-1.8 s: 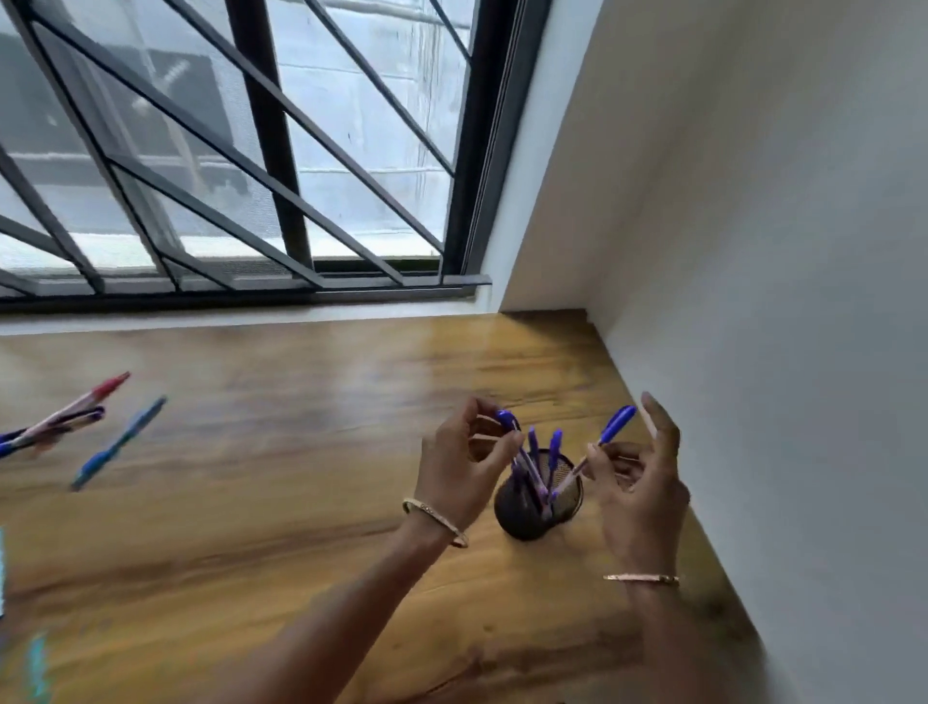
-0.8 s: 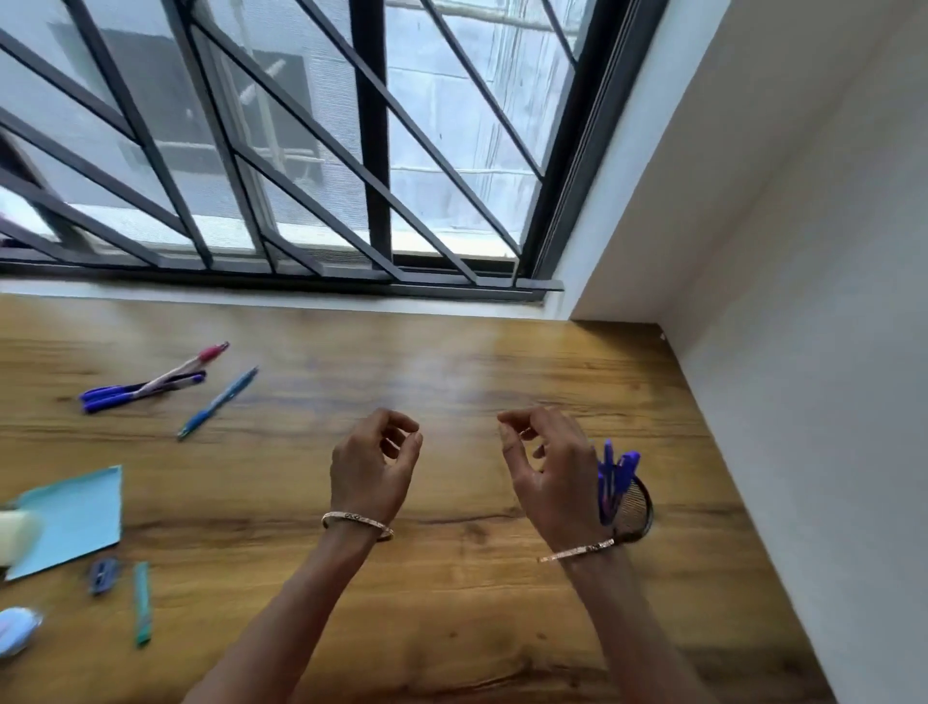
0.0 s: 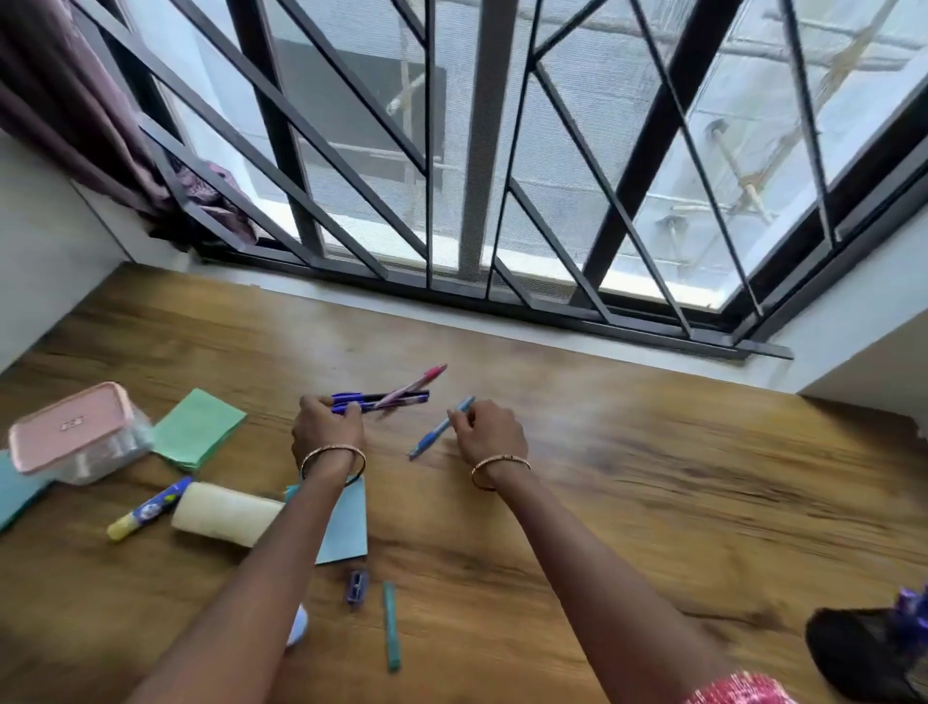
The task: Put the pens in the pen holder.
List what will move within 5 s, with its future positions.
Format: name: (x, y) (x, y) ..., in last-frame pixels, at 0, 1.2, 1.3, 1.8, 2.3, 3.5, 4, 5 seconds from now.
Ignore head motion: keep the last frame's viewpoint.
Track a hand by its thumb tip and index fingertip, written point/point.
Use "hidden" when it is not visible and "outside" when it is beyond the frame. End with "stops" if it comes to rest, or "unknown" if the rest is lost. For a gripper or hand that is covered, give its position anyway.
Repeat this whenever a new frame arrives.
light blue pen: (441, 428) (488, 466) (504, 466) (752, 544) outside outside hidden hidden
clear pen with blue cap: (380, 405) (383, 409) (376, 426) (603, 525) outside hidden hidden hidden
red and white pen: (410, 388) (410, 388) (410, 388) (410, 388) (410, 388) (410, 388) (410, 388) (446, 387)
left hand: (354, 403)/(334, 404) (356, 422)/(350, 418) (357, 425)/(347, 424) (624, 492)/(608, 481) outside (611, 504)/(611, 504) (369, 442)/(369, 423) (361, 412)/(353, 408)
right hand: (449, 407)/(462, 430) (484, 460)/(492, 470) (503, 458)/(509, 469) (748, 532)/(747, 521) outside (737, 556)/(736, 549) (475, 455)/(467, 444) (447, 401)/(448, 380)

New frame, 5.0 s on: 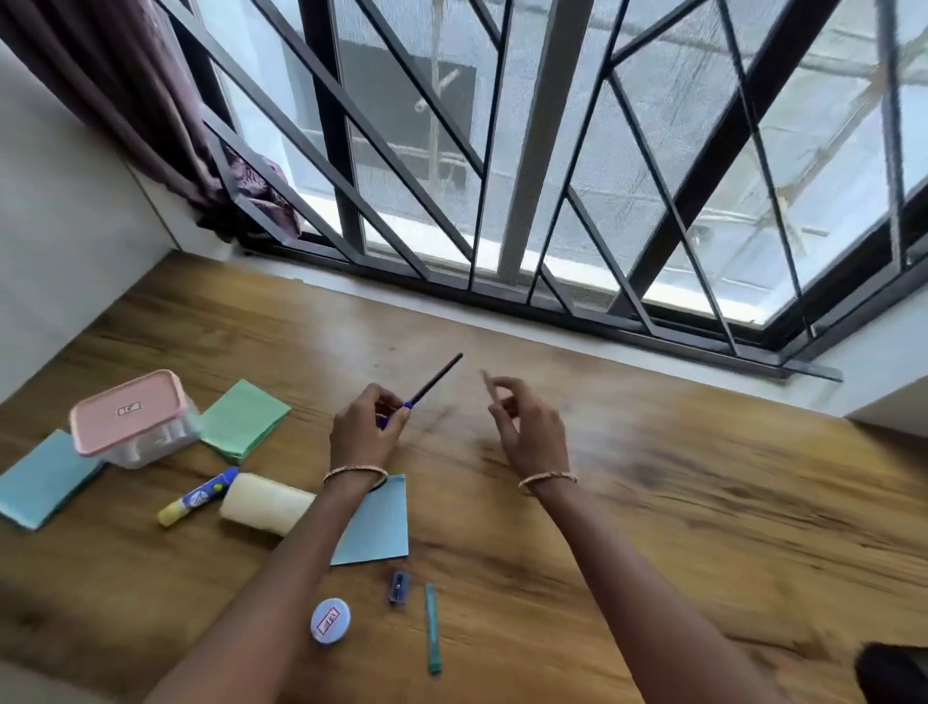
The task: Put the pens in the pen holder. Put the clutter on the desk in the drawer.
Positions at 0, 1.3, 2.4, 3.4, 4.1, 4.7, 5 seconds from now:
dark pen with blue cap: (420, 392) outside hidden hidden hidden hidden hidden
red and white pen: (493, 392) outside outside outside hidden hidden hidden
black mesh pen holder: (895, 676) (895, 676) outside outside stops
left hand: (407, 412)/(399, 407) outside outside outside outside (166, 649)/(172, 647) outside
right hand: (493, 405)/(494, 385) outside outside outside outside (315, 637)/(310, 645) outside

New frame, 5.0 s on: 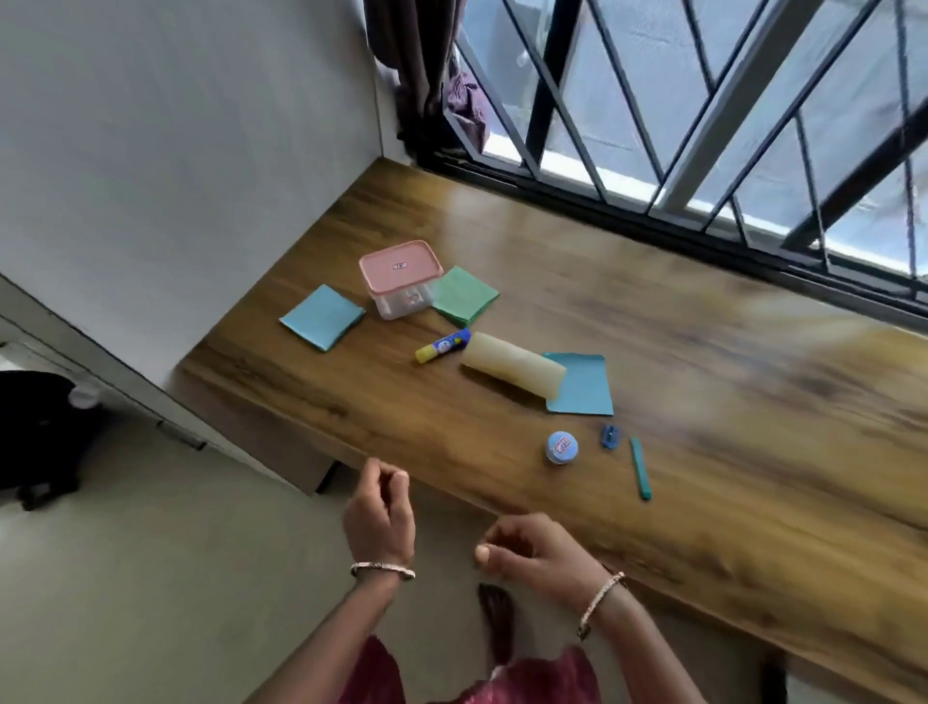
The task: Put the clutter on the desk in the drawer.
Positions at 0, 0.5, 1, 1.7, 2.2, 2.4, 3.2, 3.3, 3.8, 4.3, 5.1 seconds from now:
wooden drawer: (457, 501) (428, 494) (425, 490) (386, 565) (374, 580) stops
clear box with pink lid: (402, 279) (402, 279) (402, 279) (402, 279) (402, 279) (402, 279) (401, 277) (403, 277) (402, 302) (391, 391) (433, 443)
cream roll: (513, 364) (513, 364) (513, 364) (513, 364) (513, 364) (513, 364) (510, 359) (511, 359) (541, 388) (483, 631) (565, 604)
left hand: (398, 472)/(400, 483) (337, 458)/(372, 452) (319, 465)/(359, 467) (257, 584)/(274, 601) outside (297, 601)/(310, 631) (405, 312)/(380, 264) (407, 312)/(374, 249) (407, 324)/(372, 282) (384, 439)/(351, 382) (417, 500)/(397, 427)
right hand: (478, 550)/(486, 562) (458, 535)/(463, 529) (457, 544)/(463, 535) outside/(393, 698) outside (451, 696)/(444, 694) (530, 388)/(546, 348) (529, 388)/(543, 353) (530, 439)/(568, 404) (461, 692)/(505, 650) (502, 666)/(542, 643)

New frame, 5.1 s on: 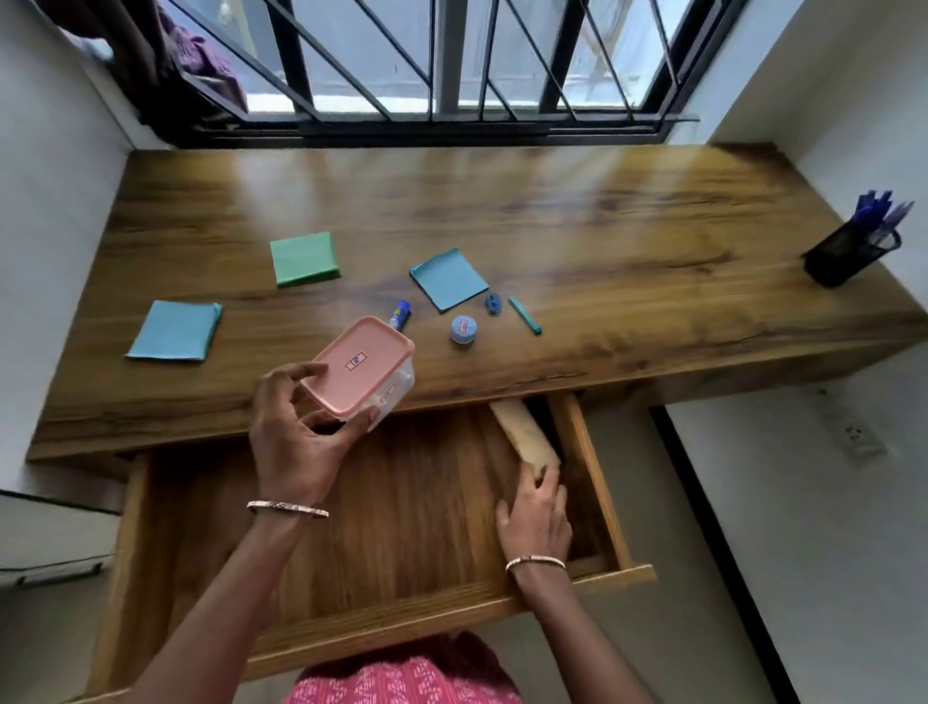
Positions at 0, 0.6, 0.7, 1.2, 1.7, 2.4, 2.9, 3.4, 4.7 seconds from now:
clear box with pink lid: (361, 372) (390, 379) (394, 383) (461, 461) (483, 436) hidden hidden hidden hidden
cream roll: (523, 434) (527, 410) stops
blue and yellow glue stick: (399, 318) (399, 318) (399, 318) (399, 318) (399, 318) (399, 318) (399, 318) (444, 337) (493, 438)
teal marker: (525, 315) (525, 315) (525, 315) (525, 315) (525, 315) (525, 315) (525, 315) (523, 314) (552, 438)
left hand: (377, 410)/(325, 363) (400, 418)/(356, 371) (407, 422)/(364, 374) (449, 499)/(436, 443) (465, 465)/(441, 422) (457, 421)/(444, 423) (450, 413)/(449, 410) (446, 355)/(427, 352) (493, 446)/(484, 444)
right hand: (504, 505)/(522, 472) (495, 444)/(511, 433) (494, 438)/(510, 430) (476, 515)/(493, 456) (490, 468)/(510, 443) (515, 426)/(516, 422) (542, 386)/(541, 388) (532, 328)/(539, 329) (551, 460)/(543, 457)

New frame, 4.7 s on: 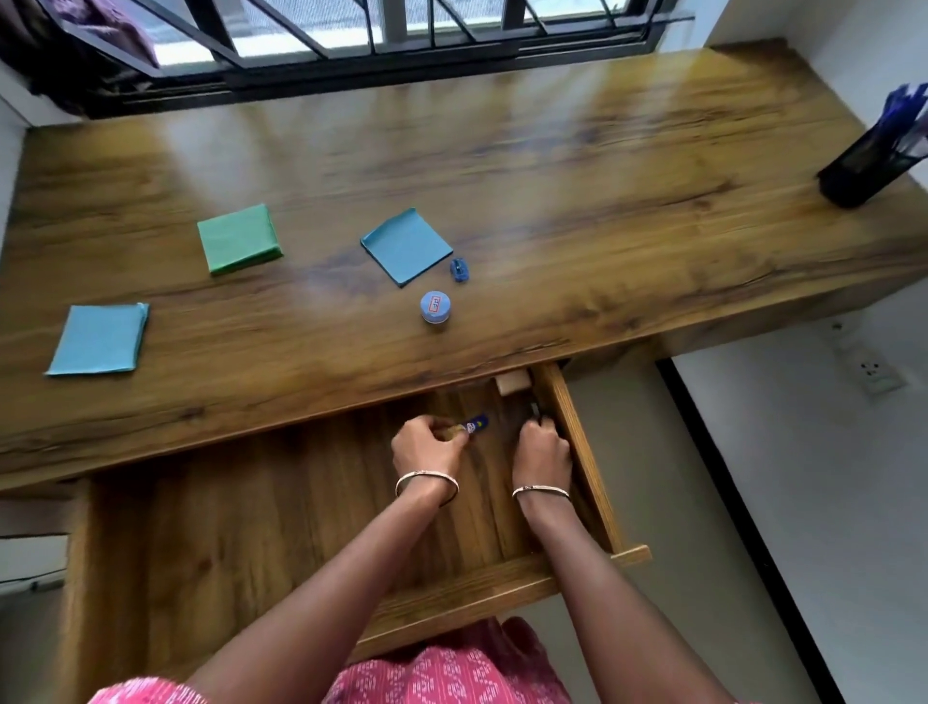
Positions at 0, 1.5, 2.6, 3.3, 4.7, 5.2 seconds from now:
blue and yellow glue stick: (465, 427) (497, 383) stops
small round blue tin: (435, 306) (435, 306) (451, 404) (473, 422) (499, 406) (499, 406)
blue pencil sharpener: (460, 270) (460, 270) (526, 361) hidden hidden hidden
left hand: (470, 431)/(460, 429) (409, 374)/(410, 365) (460, 416)/(443, 383) (474, 437)/(469, 409) (467, 424)/(469, 420) (261, 296)/(254, 294)
right hand: (536, 437)/(529, 434) (487, 416)/(508, 397) (515, 365)/(524, 351) (529, 409)/(519, 409) (496, 421)/(494, 409) (431, 275)/(434, 268)

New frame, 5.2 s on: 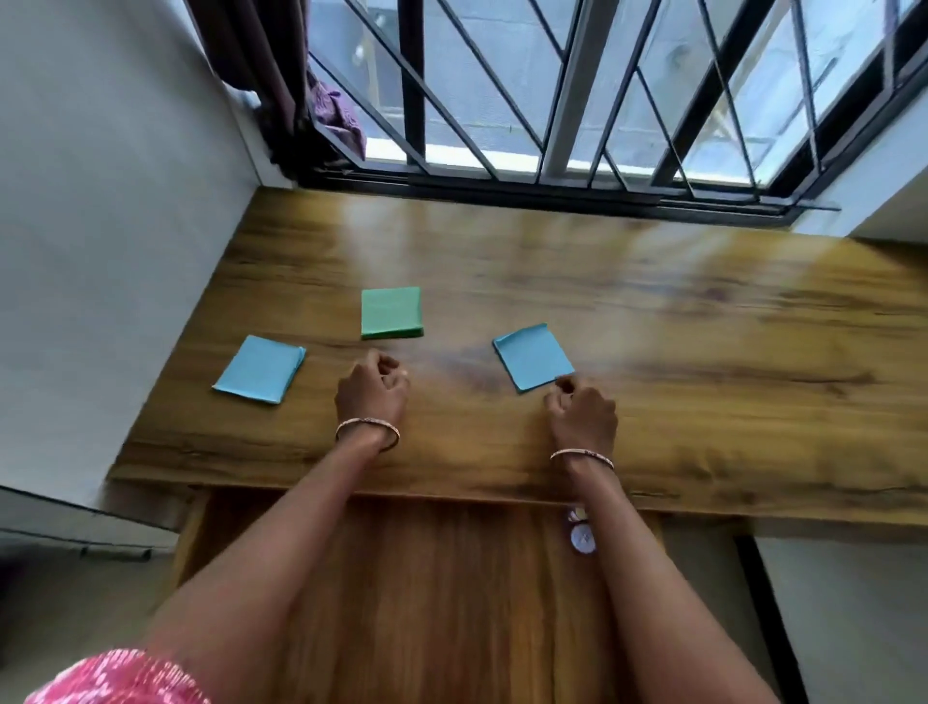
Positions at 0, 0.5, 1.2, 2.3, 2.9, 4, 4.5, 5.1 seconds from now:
green paper pad: (392, 312) (393, 309) (381, 301) (358, 371) (318, 380) (210, 421) (358, 440) (481, 559)
blue paper pad: (532, 356) (528, 360) (486, 346) (366, 358) (321, 372) (210, 414) (358, 437) (482, 556)
blue paper pad: (260, 369) (260, 369) (260, 369) (260, 369) (260, 369) (289, 353) (364, 433) (483, 557)
left hand: (404, 373)/(398, 368) (411, 326)/(343, 322) (378, 322)/(364, 314) (321, 343)/(335, 336) (285, 352)/(307, 350) (192, 424)/(197, 406) (323, 410)/(363, 414) (468, 545)/(475, 534)
right hand: (556, 393)/(558, 385) (512, 360)/(560, 347) (494, 345)/(500, 335) (377, 351)/(405, 320) (335, 369)/(359, 340) (305, 373)/(317, 372) (368, 446)/(394, 456) (486, 592)/(518, 573)

